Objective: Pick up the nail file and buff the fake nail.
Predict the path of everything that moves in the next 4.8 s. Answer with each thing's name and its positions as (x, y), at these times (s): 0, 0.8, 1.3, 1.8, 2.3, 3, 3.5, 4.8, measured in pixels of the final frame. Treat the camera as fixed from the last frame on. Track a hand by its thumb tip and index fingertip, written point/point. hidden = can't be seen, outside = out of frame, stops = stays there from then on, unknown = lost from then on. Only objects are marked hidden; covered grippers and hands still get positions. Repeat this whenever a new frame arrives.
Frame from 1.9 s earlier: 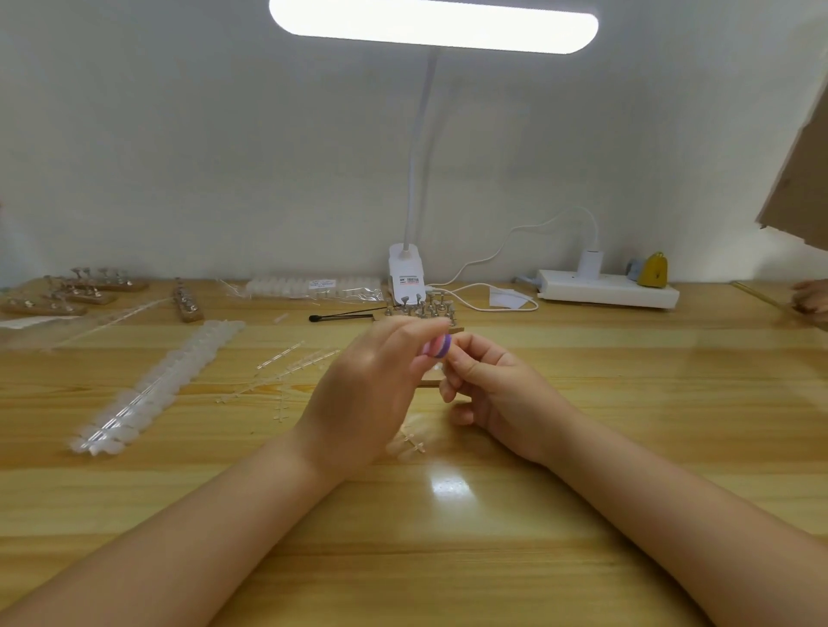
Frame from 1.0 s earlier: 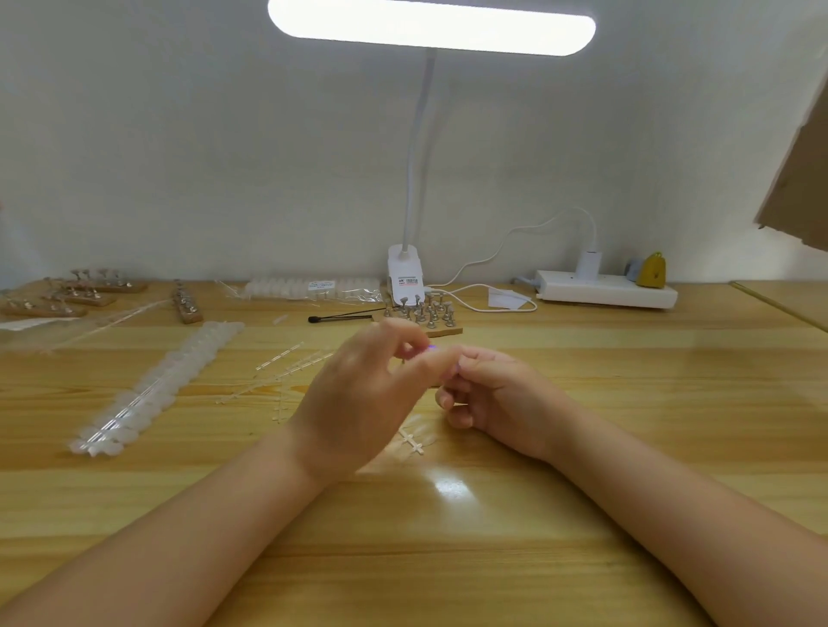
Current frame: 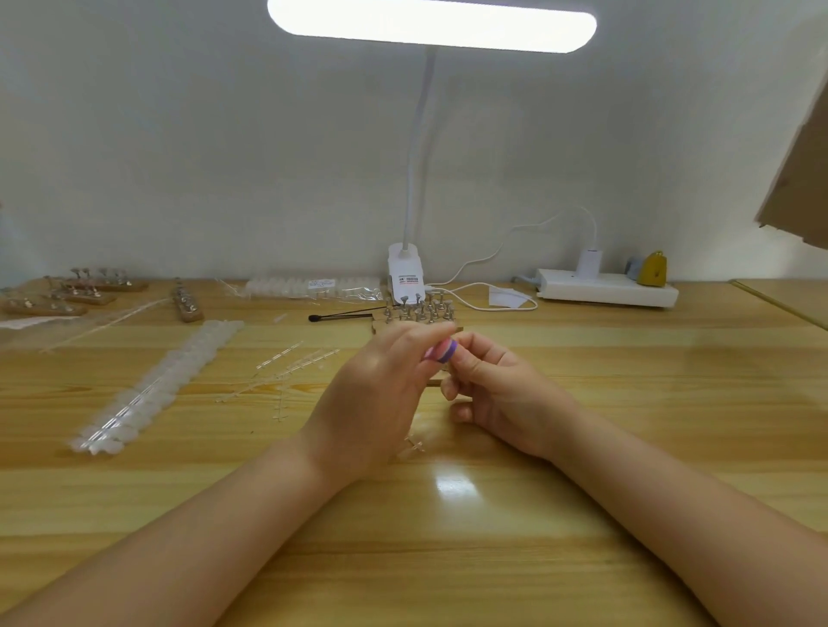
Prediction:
pink and purple nail buffer: (442, 350) (433, 354) (428, 356) (441, 356) (448, 362) (418, 352) (458, 365) (433, 355)
left hand: (436, 355)/(446, 322) (431, 366)/(447, 346) (462, 378)/(454, 369) (431, 359)/(442, 339) (440, 364)/(450, 344) (419, 357)/(423, 335) (450, 370)/(460, 346) (425, 361)/(436, 338)
right hand: (447, 353)/(445, 356) (449, 357)/(450, 369) (441, 367)/(433, 371) (440, 360)/(448, 370) (440, 359)/(439, 370) (445, 355)/(448, 372) (440, 358)/(435, 368) (445, 351)/(447, 368)

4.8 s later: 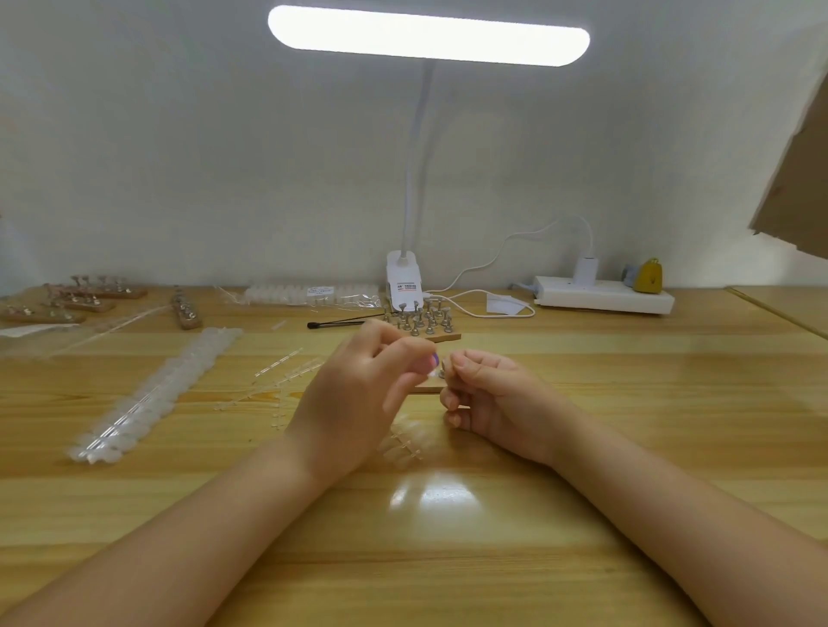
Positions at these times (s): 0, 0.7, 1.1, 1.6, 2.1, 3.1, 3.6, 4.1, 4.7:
pink and purple nail buffer: (431, 363) (423, 349) (444, 366) (444, 362) (431, 358) (424, 344) (429, 357) hidden hidden
left hand: (423, 368)/(434, 346) (419, 363)/(427, 332) (433, 370)/(445, 338) (438, 367)/(441, 343) (422, 359)/(426, 345) (424, 357)/(424, 330) (428, 361)/(429, 342) (423, 361)/(431, 356) (435, 363)/(450, 359)

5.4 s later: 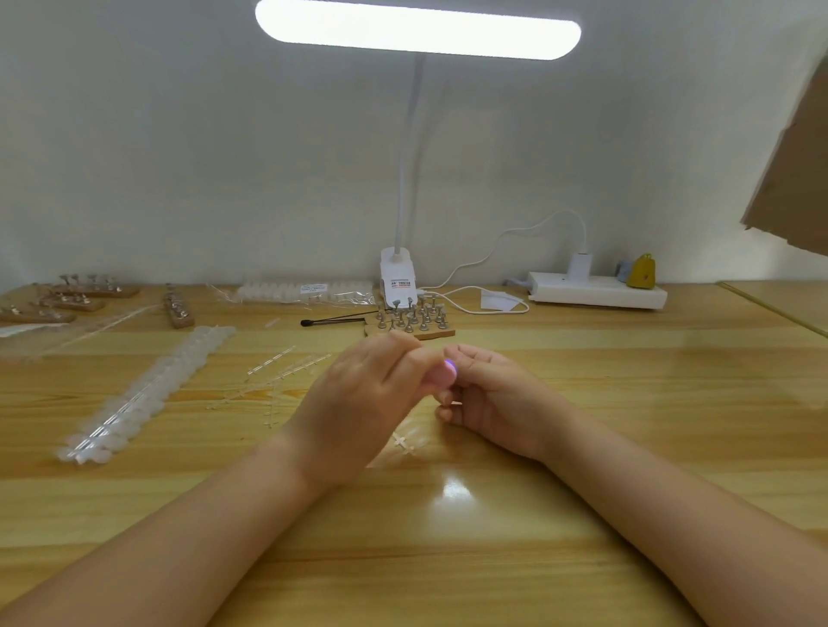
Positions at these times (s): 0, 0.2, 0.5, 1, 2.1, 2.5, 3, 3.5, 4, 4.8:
pink and purple nail buffer: (444, 372) (446, 360) (432, 351) (424, 352) (414, 349) (426, 351) (460, 375) (420, 348) (433, 363) (433, 357)
left hand: (437, 376)/(440, 352) (442, 369)/(438, 341) (433, 361)/(428, 335) (427, 362)/(422, 338) (403, 359)/(426, 347) (410, 352)/(416, 339) (443, 361)/(447, 356) (412, 344)/(411, 339) (429, 363)/(428, 351) (425, 360)/(430, 339)

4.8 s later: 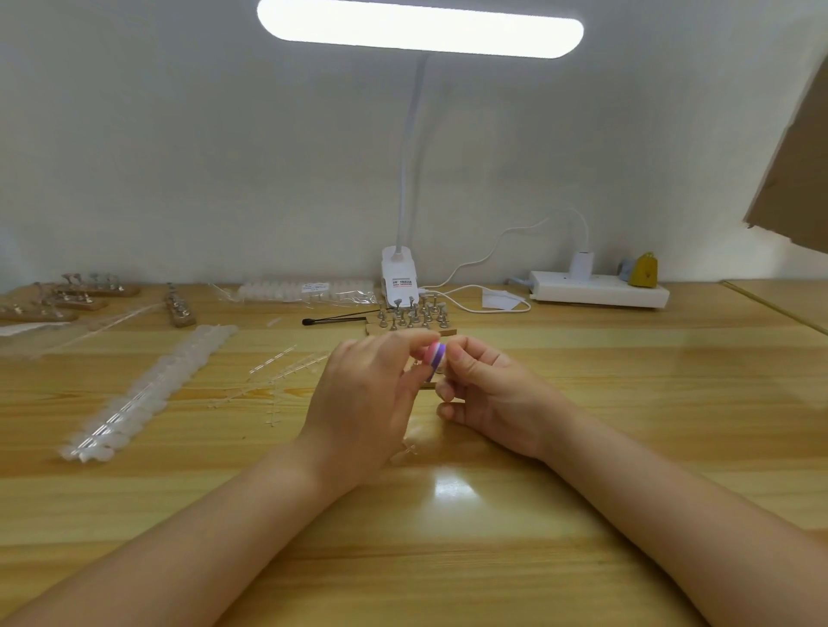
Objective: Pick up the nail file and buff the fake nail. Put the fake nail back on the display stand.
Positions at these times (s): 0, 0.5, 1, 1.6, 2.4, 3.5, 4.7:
pink and purple nail buffer: (435, 356) (434, 351) (415, 343) hidden hidden hidden hidden
clear fake nail: hidden hidden (446, 361) (434, 364) hidden (420, 354) (422, 359)
metal nail holder peg: hidden hidden hidden hidden (459, 362) (436, 360) (429, 368)
left hand: (426, 359)/(432, 338) (425, 351)/(432, 335) (393, 361)/(424, 338) (441, 371)/(444, 350) (389, 356)/(384, 346) (428, 361)/(425, 342) (425, 364)/(426, 344)
right hand: (445, 349)/(441, 362) (442, 350)/(438, 364) (442, 352)/(441, 368) (435, 353)/(429, 375) (463, 363)/(461, 373) (434, 366)/(432, 366) (432, 368)/(426, 361)

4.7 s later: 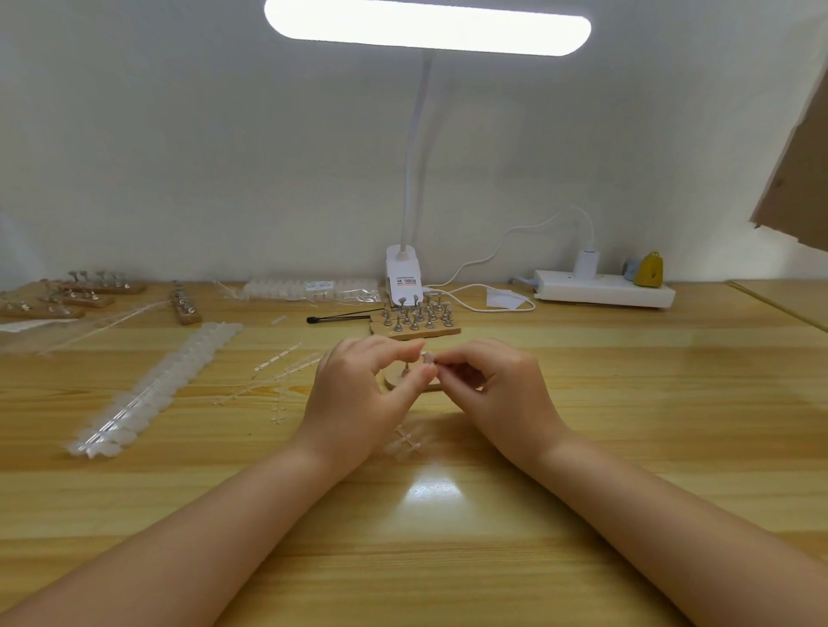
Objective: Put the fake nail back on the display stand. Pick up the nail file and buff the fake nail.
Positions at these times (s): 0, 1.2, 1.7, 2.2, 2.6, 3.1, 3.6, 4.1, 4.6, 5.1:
clear fake nail: (427, 357) (469, 356) (469, 357) (469, 355) (469, 355) (469, 355) hidden hidden hidden hidden
metal nail holder peg: (433, 366) (469, 365) (469, 366) (470, 366) (470, 365) (470, 365) hidden hidden hidden hidden
short sprue of clear nail tips: (406, 440) (406, 440) (406, 440) (394, 416) (392, 416) (386, 413) (418, 377) (426, 362) (438, 370) (405, 448)
clear fake nail: hidden hidden hidden hidden hidden hidden hidden hidden (413, 365) (406, 342)
left hand: (430, 362)/(431, 342) (399, 349)/(413, 352) (429, 393)/(384, 375) (417, 444)/(392, 388) (409, 447)/(404, 393) (400, 447)/(377, 427) (412, 365)/(402, 371) (403, 349)/(399, 357) (424, 369)/(423, 379) (402, 340)/(411, 339)
right hand: (437, 366)/(430, 359) (469, 355)/(466, 363) (476, 356)/(488, 383) (427, 387)/(430, 394) (396, 418)/(403, 393) (392, 429)/(407, 387) (421, 370)/(428, 388) (405, 382)/(412, 391) (444, 356)/(441, 377) (413, 383)/(415, 387)

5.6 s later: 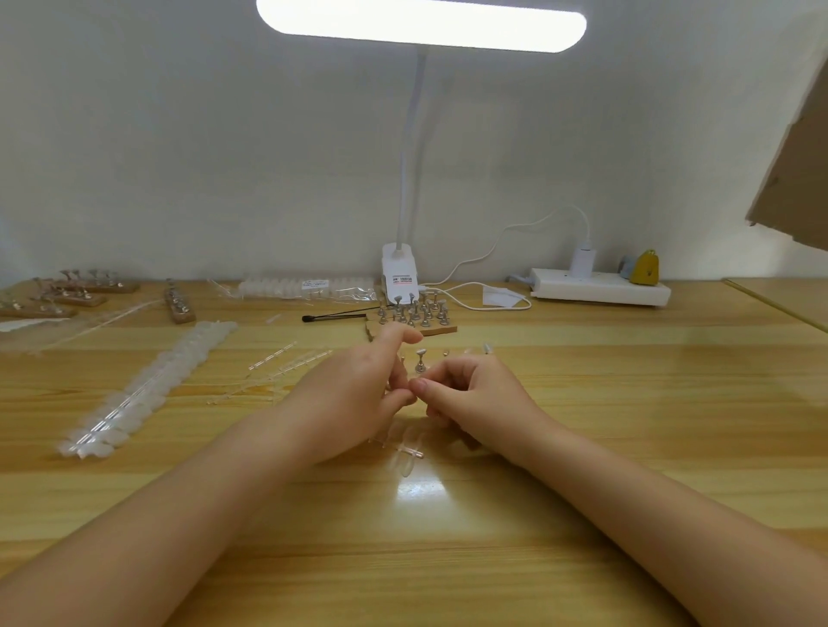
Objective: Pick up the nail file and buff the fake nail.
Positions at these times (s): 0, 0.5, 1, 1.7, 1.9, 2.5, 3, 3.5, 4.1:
pink and purple nail buffer: (368, 385) (369, 383) (370, 381) (429, 345) (411, 355) (410, 353) (429, 348) (417, 343) (411, 351)
clear fake nail: (410, 383) (409, 385) (432, 355) (440, 356) (435, 355) (440, 355) (442, 356) stops
left hand: (421, 390)/(428, 334) (418, 375)/(430, 311) (365, 372)/(379, 367) (419, 357)/(433, 328) (399, 361)/(414, 337) (404, 355)/(415, 335) (406, 380)/(438, 350) (405, 360)/(416, 336) (388, 363)/(407, 345)
right hand: (408, 379)/(413, 392) (415, 380)/(418, 394) (431, 356)/(433, 362) (436, 358)/(432, 360) (438, 357)/(434, 359) (441, 352)/(438, 357) (436, 368)/(444, 368) (442, 357)/(452, 367) (442, 361)/(444, 371)

